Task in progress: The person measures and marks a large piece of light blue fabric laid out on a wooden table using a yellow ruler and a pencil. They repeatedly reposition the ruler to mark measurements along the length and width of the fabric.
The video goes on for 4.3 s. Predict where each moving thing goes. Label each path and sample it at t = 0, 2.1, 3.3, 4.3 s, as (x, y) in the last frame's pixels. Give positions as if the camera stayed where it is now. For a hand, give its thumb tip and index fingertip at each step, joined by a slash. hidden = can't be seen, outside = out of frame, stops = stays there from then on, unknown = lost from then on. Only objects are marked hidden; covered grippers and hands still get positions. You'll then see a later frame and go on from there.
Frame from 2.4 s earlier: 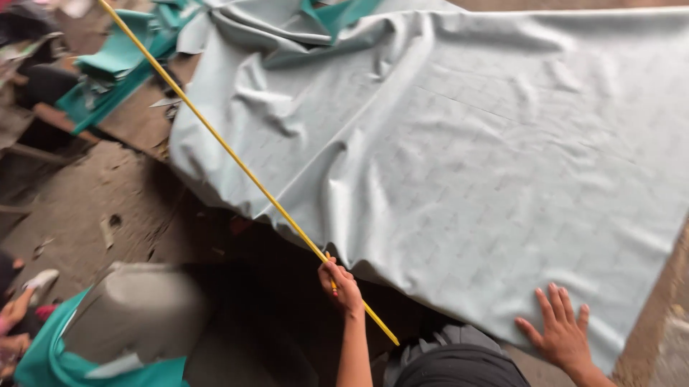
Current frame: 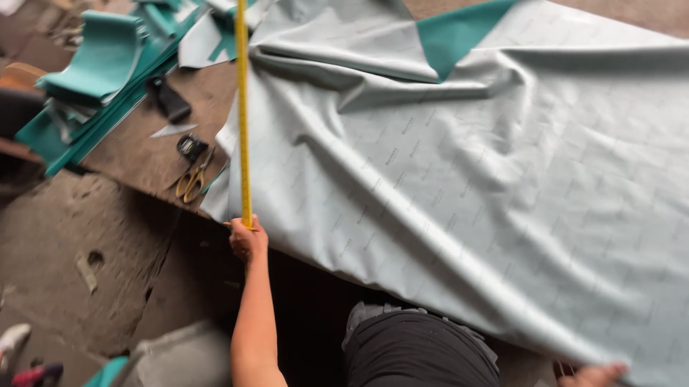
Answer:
long yellow ruler: (243, 102) (438, 223) (449, 153) (425, 153)
orange-yellow pencil: (237, 226) (336, 216) (360, 130) (331, 144)
large light blue fabric sheet: (474, 183) (476, 149) (475, 155) (475, 155)
left hand: (255, 215)/(248, 221) (353, 224)/(343, 217) (377, 134)/(370, 131) (346, 143)/(335, 138)
right hand: (610, 355)/(582, 359) (569, 260)/(600, 278) (532, 172)/(570, 183) (517, 169)/(548, 177)

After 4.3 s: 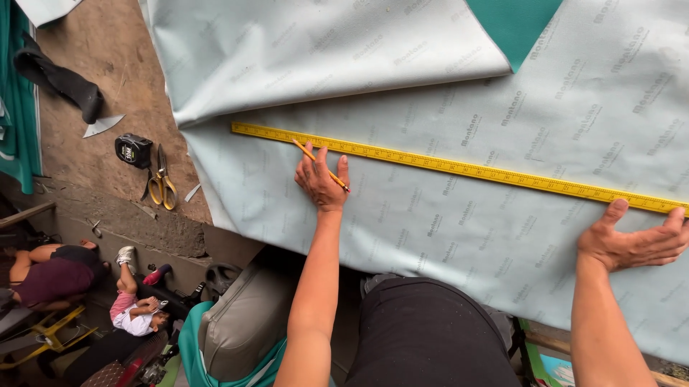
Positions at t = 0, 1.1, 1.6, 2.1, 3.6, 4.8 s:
long yellow ruler: (468, 170) hidden hidden (471, 154) (479, 168) (453, 162)
orange-yellow pencil: (321, 164) outside outside (303, 97) (279, 127) (277, 131)
large light blue fabric sheet: (452, 118) (503, 95) (498, 70) (486, 106) stops
left hand: (342, 157)/(324, 148) (336, 14)/outside outside (322, 96)/(306, 83) (286, 119)/(281, 114) (291, 118)/(284, 123)

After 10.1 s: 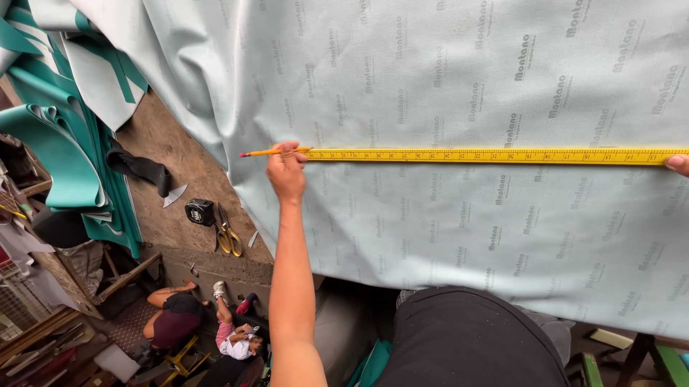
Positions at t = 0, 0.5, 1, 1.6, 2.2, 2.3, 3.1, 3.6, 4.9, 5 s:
long yellow ruler: hidden (502, 157) (512, 159) (555, 159) (534, 159) (526, 161) (507, 161) (528, 157) (477, 228) (494, 227)
orange-yellow pencil: (277, 152) (306, 155) (396, 156) (499, 161) (621, 163) (605, 162) outside (465, 167) (439, 267) (451, 281)
left hand: (280, 142)/(296, 146) (316, 147)/(330, 149) (411, 151)/(417, 151) (522, 158)/(530, 155) (642, 162)/(662, 157) (636, 159)/(657, 155) outside (474, 166)/(488, 152) (452, 266)/(443, 256) (466, 275)/(455, 263)

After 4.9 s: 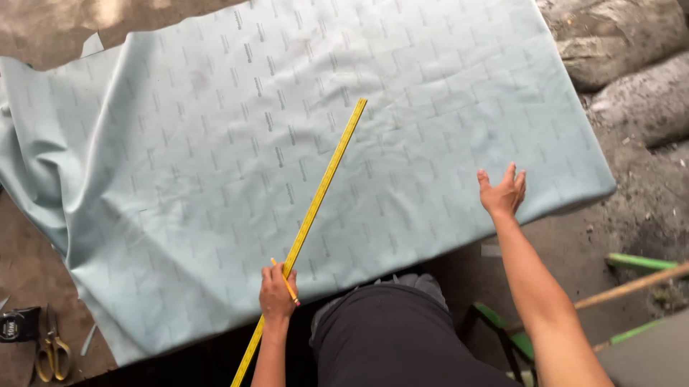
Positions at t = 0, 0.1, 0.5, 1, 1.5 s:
long yellow ruler: (300, 239) (311, 234) (345, 214) (298, 252) (265, 238)
orange-yellow pencil: (285, 282) (297, 289) (334, 270) (275, 283) (251, 255)
large light blue fabric sheet: (318, 151) (318, 151) (328, 153) (274, 192) (274, 192)
left hand: (295, 277)/(285, 270) (306, 279)/(295, 273) (340, 258)/(329, 251) (287, 269)/(280, 257) (257, 250)/(255, 237)
right hand: (479, 177)/(511, 170) (493, 158)/(526, 151) (515, 143)/(540, 136) (536, 155)/(561, 155) (276, 264)/(303, 239)

